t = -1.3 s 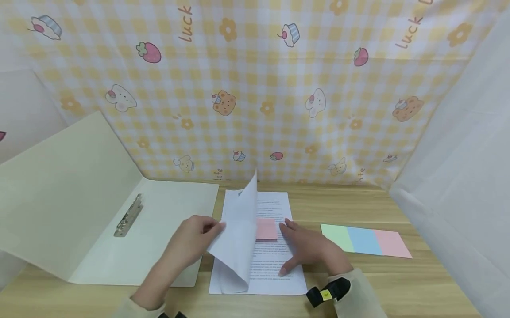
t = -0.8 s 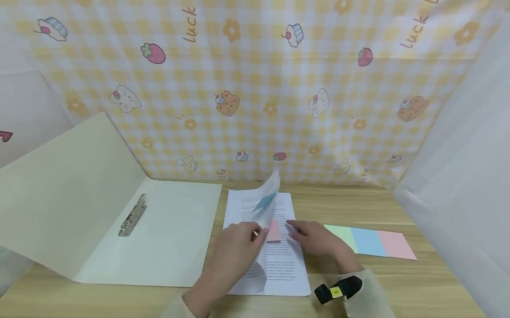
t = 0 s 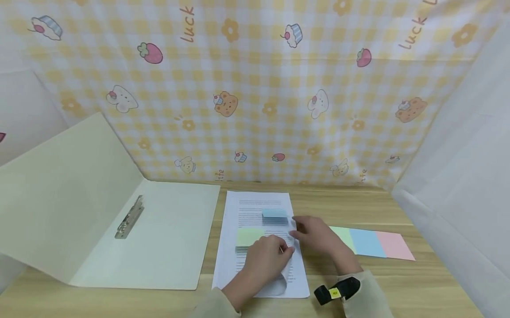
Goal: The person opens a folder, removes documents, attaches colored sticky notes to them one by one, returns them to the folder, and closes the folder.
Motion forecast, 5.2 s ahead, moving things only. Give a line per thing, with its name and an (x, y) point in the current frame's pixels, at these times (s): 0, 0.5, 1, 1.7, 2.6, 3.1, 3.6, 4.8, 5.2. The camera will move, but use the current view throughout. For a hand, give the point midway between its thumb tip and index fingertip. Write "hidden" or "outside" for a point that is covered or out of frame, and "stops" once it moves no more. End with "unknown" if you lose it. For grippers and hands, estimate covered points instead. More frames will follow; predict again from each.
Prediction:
printed documents with sticky notes: (260, 240) (260, 241) (260, 242) (260, 241) (261, 241) (255, 234) (240, 235) stops
left hand: (288, 254) (255, 230) (219, 215) (223, 222) (222, 219) (219, 212) (202, 217) (137, 254) (147, 256)
right hand: (289, 226) (287, 237) (288, 238) (287, 237) (286, 237) (292, 214) (272, 231) stops

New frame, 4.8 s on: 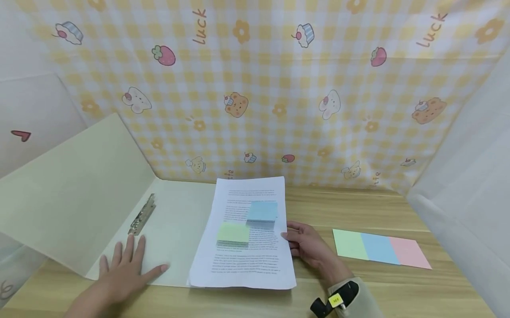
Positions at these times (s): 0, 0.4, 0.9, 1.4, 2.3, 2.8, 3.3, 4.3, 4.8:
printed documents with sticky notes: (246, 231) (247, 232) (251, 231) (255, 231) (252, 242) (253, 240) (253, 238) (242, 239) (243, 238)
cream folder with metal clip: (120, 219) (126, 222) (149, 225) (166, 228) (175, 231) (177, 233) (177, 238) stops
left hand: (149, 251) (158, 253) (183, 261) (200, 266) (208, 266) (202, 253) (189, 259) (199, 256) unknown
right hand: (277, 231) (277, 231) (281, 229) (286, 227) (272, 245) (255, 262) (256, 261) (244, 265) (243, 263)

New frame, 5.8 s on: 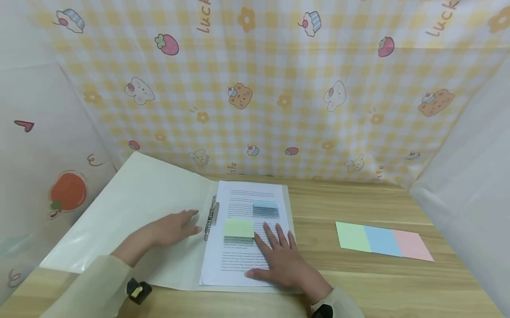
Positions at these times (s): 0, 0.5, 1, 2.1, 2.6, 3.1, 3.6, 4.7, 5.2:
cream folder with metal clip: (183, 230) (183, 230) (183, 230) (183, 230) (183, 230) (183, 230) (183, 230) (183, 230) (190, 219)
left hand: (195, 221) (208, 206) (208, 204) (196, 232) (198, 247) (204, 253) (206, 253) unknown

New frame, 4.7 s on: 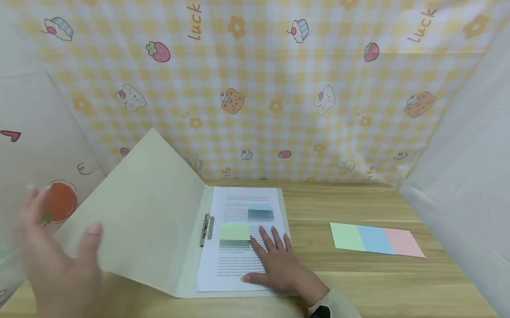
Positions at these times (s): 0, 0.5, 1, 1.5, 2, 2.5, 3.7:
cream folder with metal clip: (182, 228) (185, 224) (206, 227) (227, 229) (240, 227) (246, 230) (246, 237)

